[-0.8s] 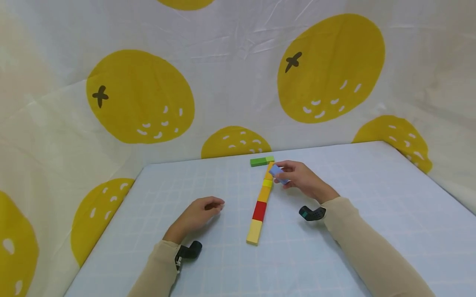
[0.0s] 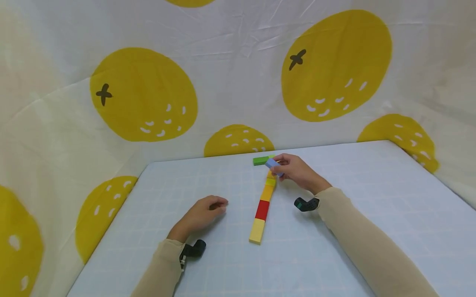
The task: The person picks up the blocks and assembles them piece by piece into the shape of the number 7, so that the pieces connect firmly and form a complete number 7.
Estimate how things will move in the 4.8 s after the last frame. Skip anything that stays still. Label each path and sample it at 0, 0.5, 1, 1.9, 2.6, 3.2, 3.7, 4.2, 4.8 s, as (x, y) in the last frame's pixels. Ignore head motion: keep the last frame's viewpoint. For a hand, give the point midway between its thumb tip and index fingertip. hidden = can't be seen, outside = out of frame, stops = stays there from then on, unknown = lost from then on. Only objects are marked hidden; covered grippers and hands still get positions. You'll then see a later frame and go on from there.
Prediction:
light blue rectangular block: (274, 167) (266, 161) (259, 154) (253, 154) (248, 154) (244, 155) (243, 158) (243, 161) (244, 163)
right hand: (270, 166) (263, 160) (258, 154) (251, 154) (247, 154) (244, 157) (244, 159) stops

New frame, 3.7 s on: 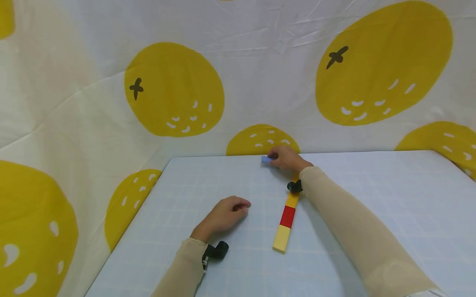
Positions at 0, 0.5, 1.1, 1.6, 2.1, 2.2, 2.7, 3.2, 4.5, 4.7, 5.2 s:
right hand: (269, 161) (269, 163) (270, 165) (274, 163) (276, 163) (276, 163) (277, 163) (277, 163) (286, 155) (293, 156) (303, 160)

